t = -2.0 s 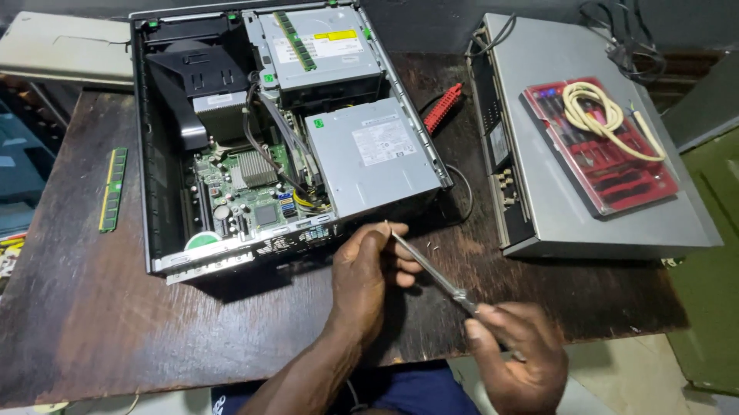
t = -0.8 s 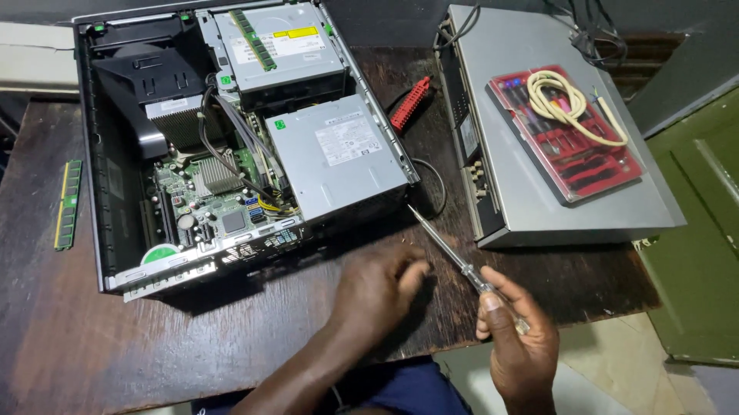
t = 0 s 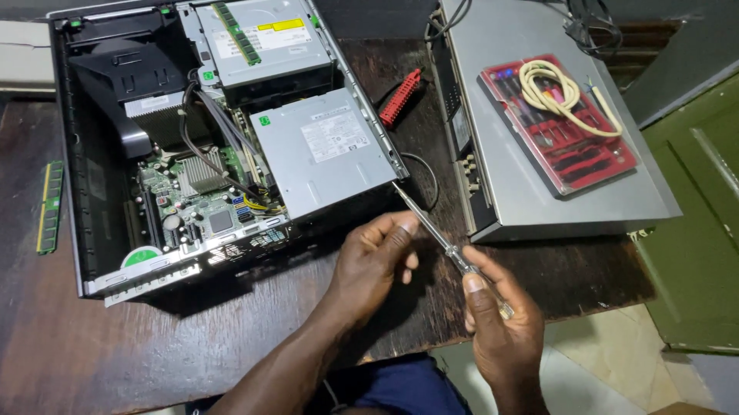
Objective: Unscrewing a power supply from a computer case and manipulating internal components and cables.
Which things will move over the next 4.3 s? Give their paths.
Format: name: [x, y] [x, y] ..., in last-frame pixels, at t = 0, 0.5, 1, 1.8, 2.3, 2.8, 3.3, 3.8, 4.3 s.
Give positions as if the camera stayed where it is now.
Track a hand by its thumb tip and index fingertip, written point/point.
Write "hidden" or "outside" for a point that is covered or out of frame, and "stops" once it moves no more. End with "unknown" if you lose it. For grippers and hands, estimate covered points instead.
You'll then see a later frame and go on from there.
clear-handled screwdriver: [455, 255] [448, 255] [449, 255] [450, 256] [448, 259] [447, 253] [438, 269] [454, 257] [450, 253]
left hand: [412, 223]/[426, 227] [420, 219]/[439, 234] [425, 214]/[444, 233] [425, 215]/[445, 234] [427, 217]/[442, 233] [433, 218]/[441, 227] [427, 218]/[430, 228] [430, 218]/[435, 215] [423, 218]/[434, 204]
right hand: [472, 281]/[466, 250] [468, 280]/[432, 274] [451, 286]/[458, 245] [465, 288]/[457, 251] [463, 297]/[463, 259] [462, 292]/[460, 260] [439, 308]/[447, 267] [500, 285]/[466, 261] [464, 291]/[465, 262]

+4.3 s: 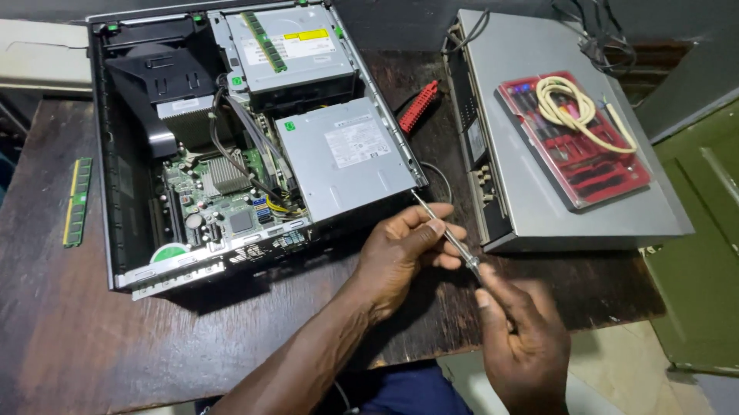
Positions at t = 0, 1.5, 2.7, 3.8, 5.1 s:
clear-handled screwdriver: [469, 261] [464, 271] [490, 268] [402, 176] [303, 92]
left hand: [443, 225]/[453, 212] [425, 211]/[435, 203] [371, 261]/[374, 268] [316, 223]/[303, 219] [321, 225]/[291, 221]
right hand: [483, 298]/[484, 269] [470, 297]/[470, 274] [505, 296]/[499, 276] [391, 199]/[396, 163] [299, 112]/[308, 117]

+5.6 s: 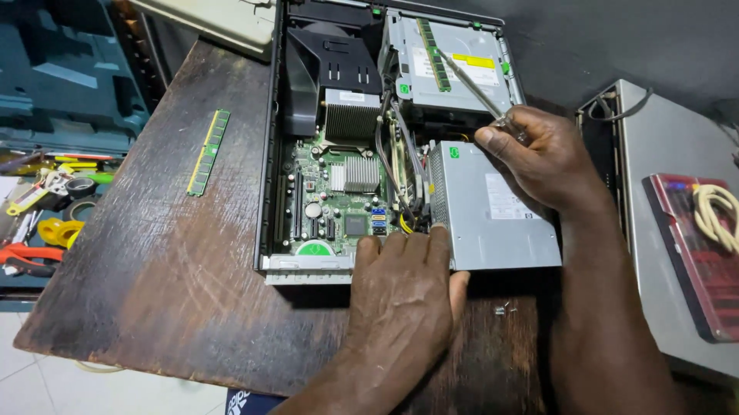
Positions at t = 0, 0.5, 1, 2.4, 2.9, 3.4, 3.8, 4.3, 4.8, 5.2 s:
clear-handled screwdriver: [490, 106] [502, 106] [511, 97] [505, 105] [504, 104] [502, 100] [499, 95] stops
left hand: [466, 274]/[441, 229] [482, 205]/[439, 219] [470, 214]/[432, 183] [471, 208]/[434, 173] [369, 187]/[444, 168] [392, 182]/[376, 186] [402, 192]/[404, 181] [339, 187]/[381, 189] [400, 220]/[398, 228] [406, 220]/[427, 222]
right hand: [480, 131]/[507, 156] [487, 131]/[495, 147] [489, 127]/[492, 131] [495, 141]/[489, 141] [494, 135]/[488, 136] [491, 140]/[487, 138] [492, 129]/[487, 127] stops

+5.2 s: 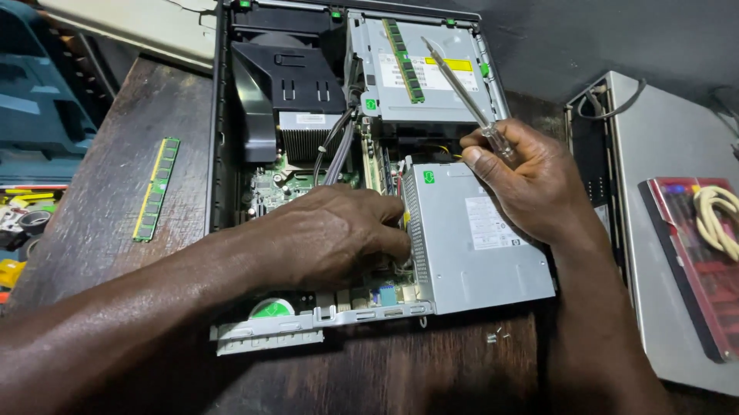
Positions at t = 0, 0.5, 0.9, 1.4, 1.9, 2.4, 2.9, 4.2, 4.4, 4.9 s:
red, yellow and black power cable bundle: [401, 194] [401, 192] [401, 195] [401, 200] [401, 215] [398, 187] [394, 181] [393, 172] stops
left hand: [378, 260]/[403, 259] [363, 259]/[360, 270] [407, 245]/[362, 254] [388, 241]/[391, 248] [405, 256]/[385, 254] [398, 243]/[382, 210] [389, 246]/[367, 236] [396, 231]/[372, 211] [393, 216]/[372, 202] [404, 208]/[382, 211]

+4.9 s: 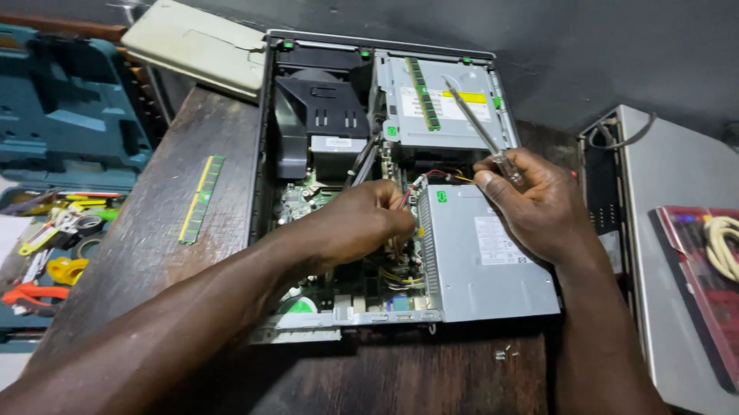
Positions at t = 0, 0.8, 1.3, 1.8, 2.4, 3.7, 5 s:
clear-handled screwdriver: [487, 138] [595, 111] [607, 112] [599, 112] [595, 109] [590, 123] [586, 124]
grey power supply unit: [491, 250] [490, 253] [492, 250] [490, 246] [488, 255] [490, 233] [491, 231]
red, yellow and black power cable bundle: [409, 191] [445, 159] [450, 148] [431, 139] [422, 148] [442, 161] [446, 175]
left hand: [418, 224]/[398, 226] [445, 164]/[428, 195] [440, 161]/[449, 166] [427, 159]/[424, 157] [416, 160]/[415, 162] [407, 165]/[433, 162] [436, 176]/[445, 182]
right hand: [480, 174]/[478, 172] [550, 145]/[545, 141] [560, 144]/[554, 141] [553, 145]/[545, 145] [549, 146]/[543, 147] [549, 151]/[539, 152] [548, 152]/[537, 153]

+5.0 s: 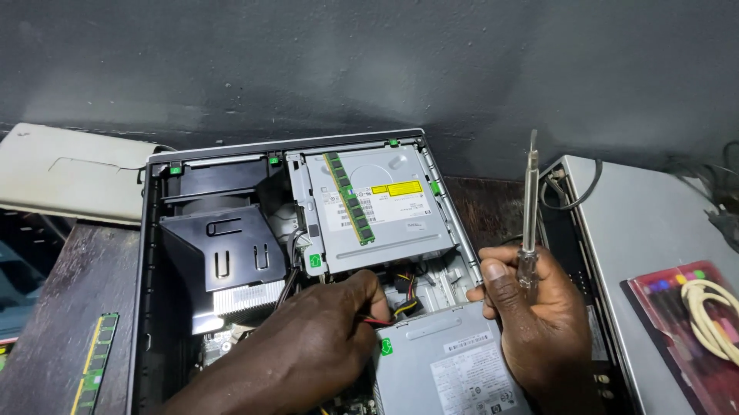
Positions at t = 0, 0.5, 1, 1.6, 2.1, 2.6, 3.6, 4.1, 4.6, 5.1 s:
clear-handled screwdriver: [529, 224] [529, 224] [525, 225] [521, 229] [522, 229] [518, 229] [516, 222] [516, 228] [510, 228] [514, 212]
grey power supply unit: [448, 371] [446, 373] [456, 407] [458, 405] [459, 404] [460, 404] [460, 390] [455, 384] [458, 379] [463, 366]
red, yellow and black power cable bundle: [379, 320] [374, 323] [377, 298] [364, 387] [357, 377] [366, 379] [363, 308] [347, 365] [354, 366] [338, 381]
left hand: [366, 327]/[380, 329] [356, 336]/[379, 332] [349, 341]/[370, 267] outside outside outside [374, 371]/[353, 352] outside [301, 403]/[367, 390] outside
right hand: [493, 263]/[482, 257] [492, 266]/[481, 257] [486, 262]/[486, 264] [491, 270]/[484, 262] [489, 268]/[483, 262] [492, 270]/[486, 263] [483, 261]/[482, 266] [482, 263]/[480, 270] [477, 262]/[475, 265] [479, 254]/[485, 255]

